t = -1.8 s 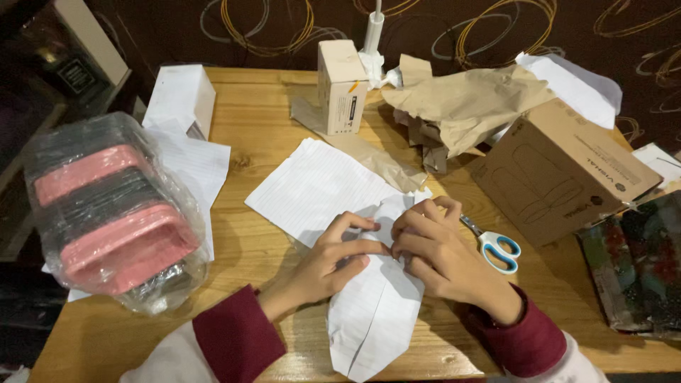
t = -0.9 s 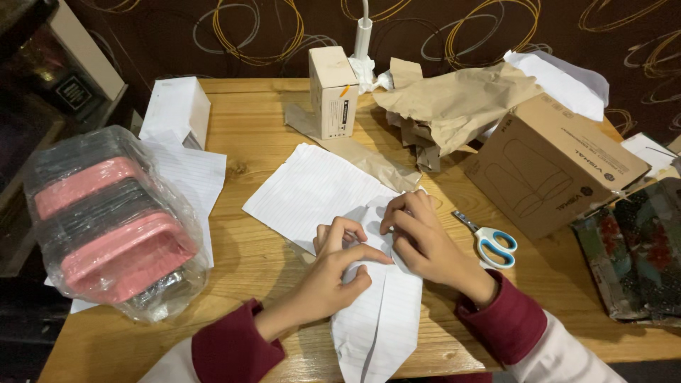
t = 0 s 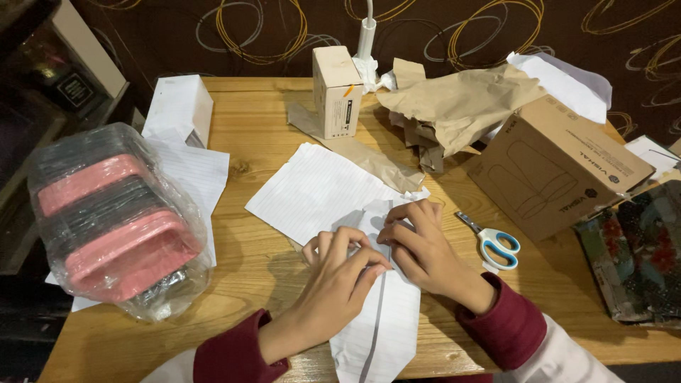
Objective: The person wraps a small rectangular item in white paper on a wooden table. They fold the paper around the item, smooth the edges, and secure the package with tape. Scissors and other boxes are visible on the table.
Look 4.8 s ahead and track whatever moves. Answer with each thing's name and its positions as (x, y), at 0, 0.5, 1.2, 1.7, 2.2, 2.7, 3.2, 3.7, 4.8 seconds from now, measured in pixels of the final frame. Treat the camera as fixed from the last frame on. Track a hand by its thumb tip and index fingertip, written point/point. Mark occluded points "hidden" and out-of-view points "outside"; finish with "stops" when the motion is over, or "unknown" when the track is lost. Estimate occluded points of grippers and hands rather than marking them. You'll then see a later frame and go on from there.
white lined wrapping paper: (381, 296) (384, 302) (429, 309) (369, 290) (343, 295) (351, 296) (342, 292) (347, 288) (391, 290)
black plastic-wrapped rectangular item: hidden hidden (390, 287) (390, 287) (386, 279) (376, 234) (389, 321) (388, 284) (349, 292)
left hand: (380, 273)/(382, 266) (385, 287)/(396, 255) (389, 346)/(372, 296) (308, 332)/(308, 297) (338, 364)/(332, 300) (337, 357)/(330, 296) (338, 358)/(319, 291) (311, 342)/(314, 303) (371, 208)/(375, 193)
right hand: (398, 247)/(384, 240) (424, 279)/(416, 282) (464, 348)/(439, 300) (457, 300)/(431, 254) (408, 332)/(382, 276) (401, 281)/(377, 232) (434, 376)/(398, 319) (422, 336)/(390, 284) (408, 215)/(404, 203)

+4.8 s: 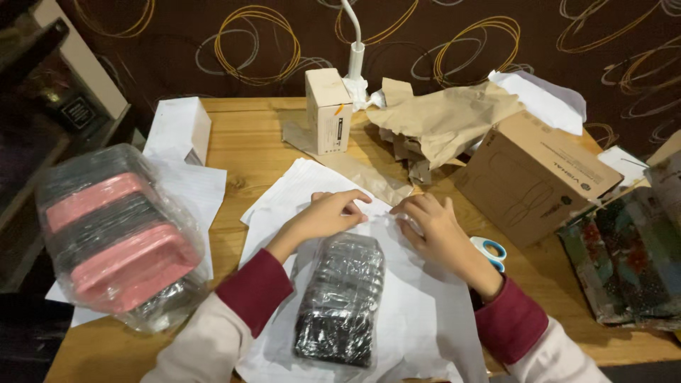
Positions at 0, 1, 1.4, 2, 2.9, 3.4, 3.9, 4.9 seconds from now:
white lined wrapping paper: (385, 298) (389, 299) (389, 298) (389, 298) (390, 299) (391, 299) (387, 293) (409, 282)
left hand: (364, 218)/(368, 204) (371, 218)/(369, 220) (371, 217)/(369, 219) (372, 215)/(372, 216) (372, 216)/(374, 214) (372, 209)/(373, 213) (391, 202)/(390, 196) (563, 184)/(580, 166)
right hand: (399, 225)/(395, 213) (398, 235)/(383, 220) (398, 235)/(382, 218) (405, 239)/(379, 218) (404, 239)/(379, 218) (403, 238)/(379, 218) (403, 224)/(402, 202) (599, 193)/(598, 170)

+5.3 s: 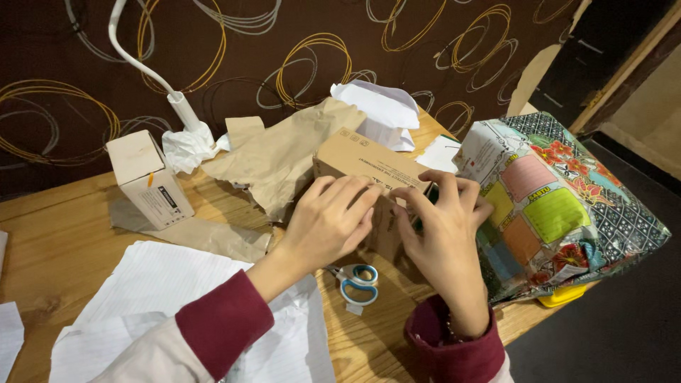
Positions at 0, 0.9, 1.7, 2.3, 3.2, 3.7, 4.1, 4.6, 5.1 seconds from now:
white lined wrapping paper: (271, 360) (271, 360) (271, 360) (271, 360) (271, 360) outside outside outside outside
left hand: (368, 211)/(375, 188) (370, 220)/(380, 195) (365, 226)/(376, 203) (234, 300)/(234, 274) outside outside outside outside outside
right hand: (396, 211)/(396, 195) (396, 203)/(398, 189) (417, 207)/(399, 183) (328, 289)/(312, 273) outside/(285, 344) outside outside outside outside

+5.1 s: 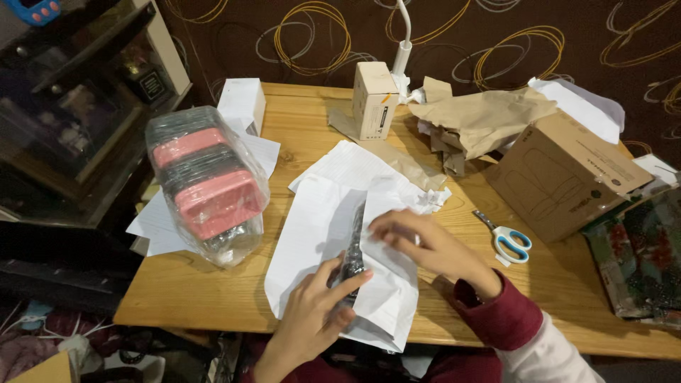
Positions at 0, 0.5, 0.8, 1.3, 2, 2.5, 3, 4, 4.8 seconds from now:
white lined wrapping paper: (335, 250) (341, 242) (344, 244) (347, 250) (351, 253) (353, 258) (352, 255) (348, 258) (346, 262)
black plastic-wrapped rectangular item: (354, 253) (373, 252) (390, 259) (386, 259) (381, 257) (382, 256) (380, 250) (376, 248) (373, 247)
left hand: (358, 309)/(369, 273) (378, 288)/(367, 247) (376, 299)/(361, 247) (377, 299)/(377, 260) (377, 260)/(378, 240) (393, 230)/(399, 216) (384, 230)/(391, 224) (380, 233)/(392, 223) (370, 228)/(389, 228)
right hand: (394, 235)/(373, 225) (395, 225)/(385, 206) (410, 218)/(408, 213) (390, 222)/(400, 220) (392, 215)/(390, 217) (409, 210)/(405, 210) (417, 208)/(412, 204) (414, 245)/(399, 223) (413, 245)/(398, 223)

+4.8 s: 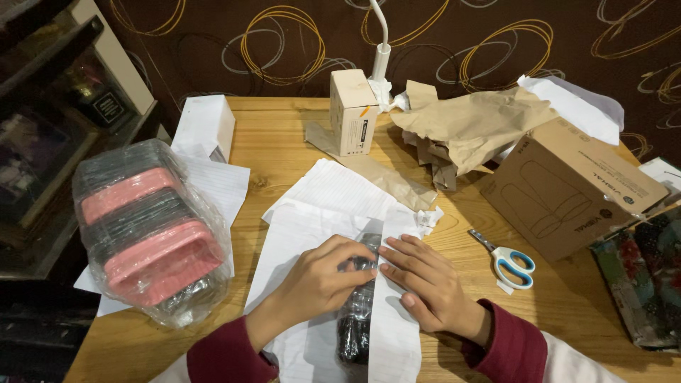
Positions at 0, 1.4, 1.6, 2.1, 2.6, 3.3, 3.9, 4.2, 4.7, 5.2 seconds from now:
white lined wrapping paper: (330, 309) (334, 312) (336, 311) (337, 314) (326, 313) (378, 334) (390, 312) (380, 316) stops
black plastic-wrapped rectangular item: (358, 298) (363, 304) (364, 303) (364, 305) (361, 305) (373, 318) hidden hidden hidden hidden
left hand: (354, 272)/(375, 272) (361, 286)/(375, 279) (357, 280)/(377, 276) (359, 282)/(383, 269) (285, 315)/(271, 271) (357, 316)/(384, 281) (409, 337)/(435, 304) (386, 323)/(395, 293) (378, 329)/(396, 299) (345, 349)/(382, 307)
right hand: (403, 292)/(385, 263) (405, 287)/(390, 267) (404, 285)/(388, 267) (407, 285)/(392, 268) (398, 310)/(374, 286) (387, 302)/(394, 271) (407, 292)/(394, 274) (407, 286)/(398, 279) (414, 286)/(403, 274) (436, 306)/(427, 284)

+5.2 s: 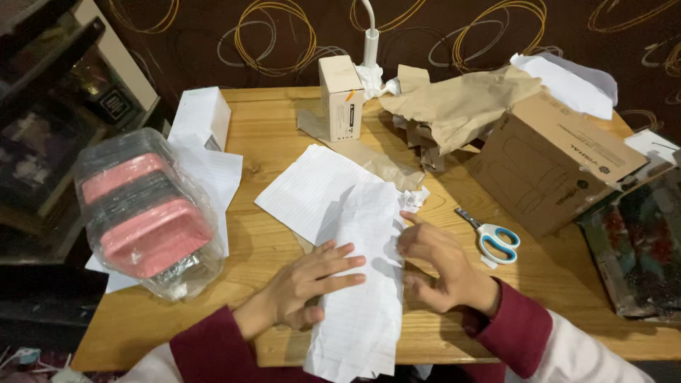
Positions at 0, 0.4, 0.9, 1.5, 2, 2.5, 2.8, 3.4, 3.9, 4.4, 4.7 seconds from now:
white lined wrapping paper: (360, 282) (367, 270) (373, 263) (382, 265) (383, 273) stops
left hand: (321, 314)/(361, 279) (337, 307)/(373, 275) (351, 312)/(383, 277) (371, 323)/(395, 274) (406, 319)/(409, 271) (390, 301)/(395, 253) (390, 297)/(385, 254) (376, 269)/(389, 251) (369, 251)/(356, 232) (358, 244)/(345, 241) (358, 242)/(346, 240)
right hand: (411, 277)/(402, 255) (411, 287)/(394, 268) (421, 284)/(400, 265) (412, 254)/(415, 250) (391, 250)/(381, 234) (388, 245)/(374, 225) (390, 245)/(392, 236) (400, 244)/(403, 229) (399, 241)/(408, 234) (398, 245)/(409, 235) (396, 246)/(413, 238)

